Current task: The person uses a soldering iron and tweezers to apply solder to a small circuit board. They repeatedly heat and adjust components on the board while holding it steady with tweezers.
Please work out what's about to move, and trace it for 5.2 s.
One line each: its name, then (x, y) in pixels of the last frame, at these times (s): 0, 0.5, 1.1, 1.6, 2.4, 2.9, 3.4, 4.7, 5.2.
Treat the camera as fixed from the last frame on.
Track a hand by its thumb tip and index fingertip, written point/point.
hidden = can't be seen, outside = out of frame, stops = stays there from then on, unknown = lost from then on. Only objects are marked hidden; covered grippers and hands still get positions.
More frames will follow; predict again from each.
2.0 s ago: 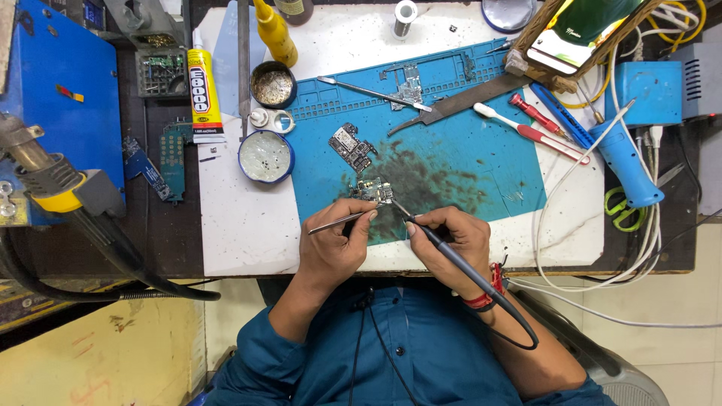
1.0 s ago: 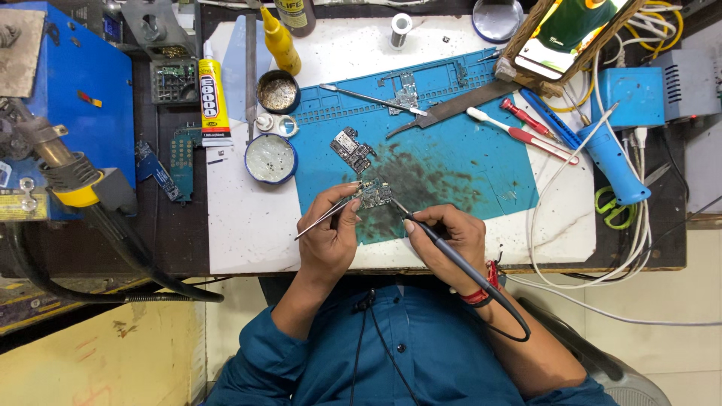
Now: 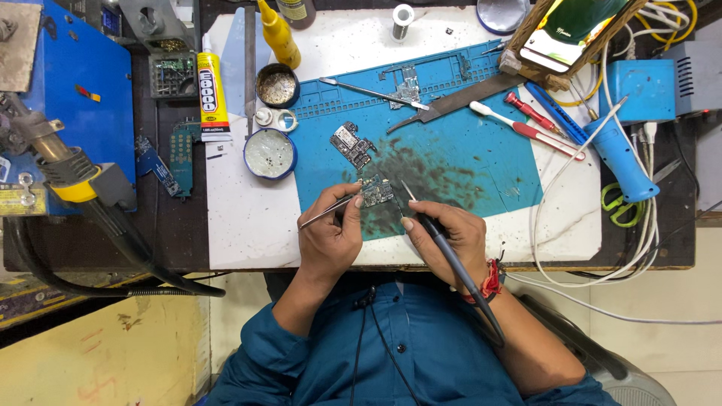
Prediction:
soldering iron with dark grey handle: (447, 250) (444, 249) (423, 253) (427, 245) (448, 245) stops
left hand: (359, 196)/(355, 186) (355, 197)/(354, 189) (354, 201)/(351, 195) (352, 201)/(350, 193) (370, 207)/(369, 200) stops
right hand: (407, 223)/(413, 203) (407, 220)/(414, 201) (394, 229)/(393, 206) (390, 231)/(393, 196) (409, 222)/(415, 216) stops

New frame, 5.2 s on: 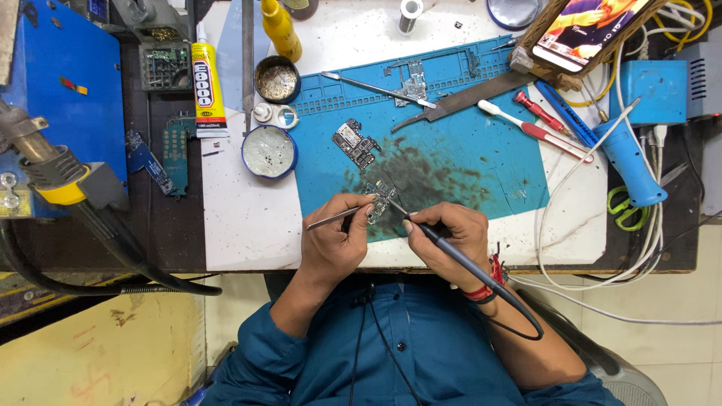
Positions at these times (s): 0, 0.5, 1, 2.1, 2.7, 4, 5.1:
metal tweezers: (336, 217) (336, 217) (290, 210) (237, 183) (276, 209) (335, 222) (333, 219)
left hand: (370, 205)/(368, 199) (369, 205)/(367, 198) (318, 194)/(313, 175) (261, 165)/(254, 155) (307, 193)/(305, 184) (368, 212)/(370, 202) (365, 208)/(368, 200)

